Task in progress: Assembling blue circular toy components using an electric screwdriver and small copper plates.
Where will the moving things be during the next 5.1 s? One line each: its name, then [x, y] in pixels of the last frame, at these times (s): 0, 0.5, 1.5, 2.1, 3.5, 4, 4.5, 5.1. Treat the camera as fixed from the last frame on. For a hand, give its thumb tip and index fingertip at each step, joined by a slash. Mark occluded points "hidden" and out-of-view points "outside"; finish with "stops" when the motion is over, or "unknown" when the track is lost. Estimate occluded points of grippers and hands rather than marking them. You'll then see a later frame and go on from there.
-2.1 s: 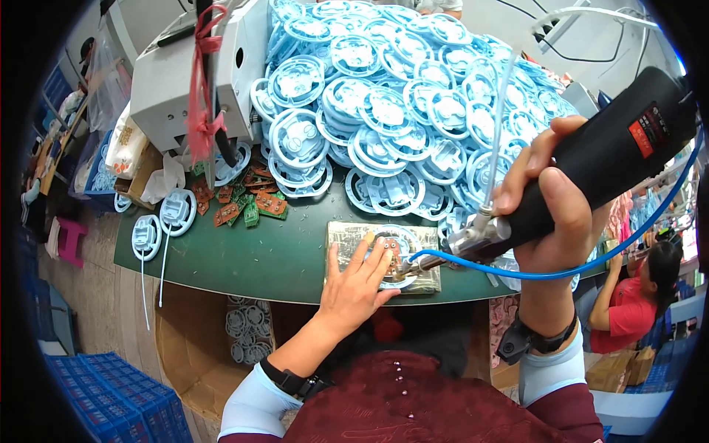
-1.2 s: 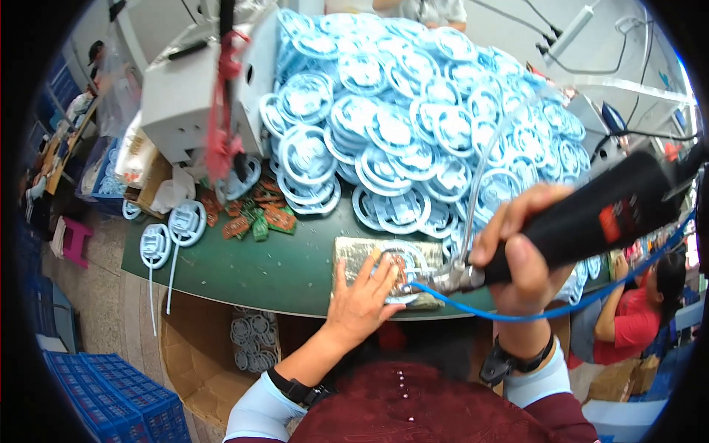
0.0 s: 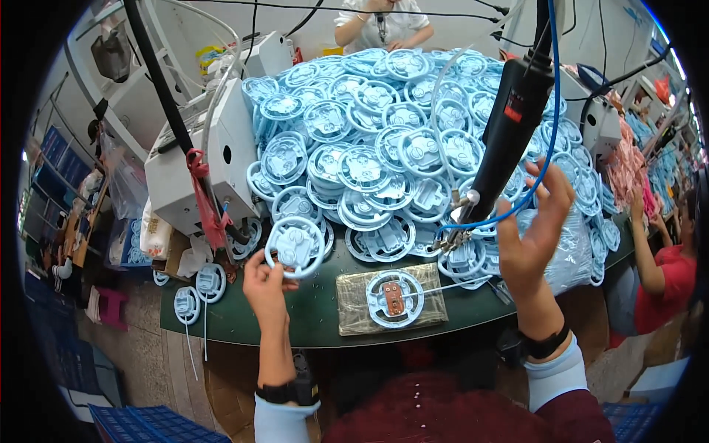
blue toy wheel base with antenna: [394, 299] hidden hidden hidden [439, 273] [474, 279] [479, 274] [422, 287]
blue toy wheel cover: [295, 246] [392, 300] [387, 308] [386, 307] [526, 304] [572, 326] [591, 319] [507, 357]
left hand: [280, 264]/[268, 251] [382, 319]/[366, 295] [375, 310]/[381, 291] [373, 310]/[382, 292] [440, 292]/[437, 252] [517, 300]/[519, 285] [524, 289]/[528, 275] [450, 332]/[438, 307]
right hand: [502, 202]/[541, 166] [393, 332]/[404, 262] [418, 330]/[383, 278] [418, 330]/[382, 279] [484, 299]/[491, 292] [512, 315]/[525, 311] [528, 322]/[537, 322] [461, 342]/[482, 323]

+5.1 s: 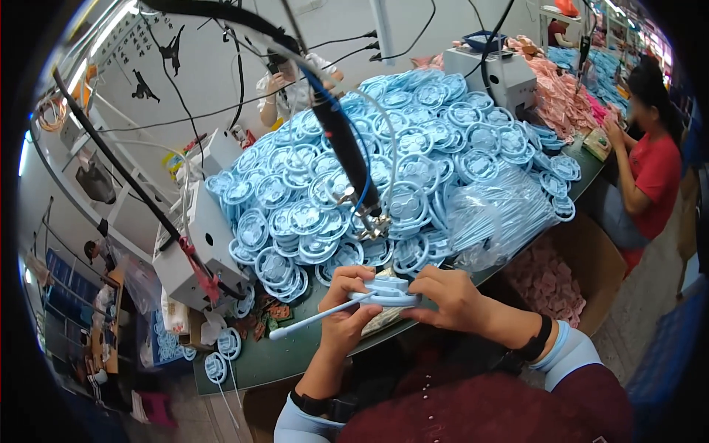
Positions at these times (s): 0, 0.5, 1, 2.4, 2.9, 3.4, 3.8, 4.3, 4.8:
black electric screwdriver: [346, 150] [346, 150] [346, 150] [346, 150] [346, 150] [335, 133] [299, 159] [309, 174] [298, 178]
blue toy wheel base with antenna: [384, 290] [365, 304] [360, 311] [388, 326] [375, 326] [390, 319] [396, 319] [401, 321] [405, 327]
blue toy wheel cover: [384, 300] [344, 303] [340, 310] hidden hidden hidden hidden hidden hidden
left hand: [385, 308]/[368, 292] [347, 310]/[334, 293] [342, 315]/[332, 299] unknown
right hand: [404, 316]/[414, 294] [357, 317]/[366, 303] [357, 316]/[360, 306] unknown

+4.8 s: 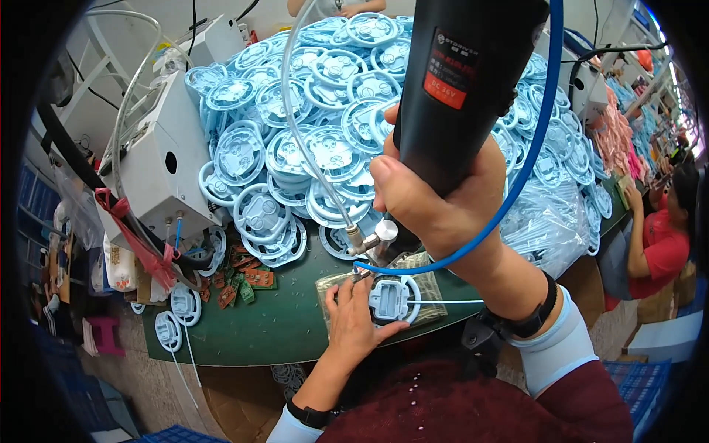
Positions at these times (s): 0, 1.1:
black electric screwdriver: [452, 111] [332, 184]
left hand: [403, 325]/[371, 274] [393, 332]/[364, 287]
right hand: [379, 168]/[389, 113] [299, 234]/[314, 168]

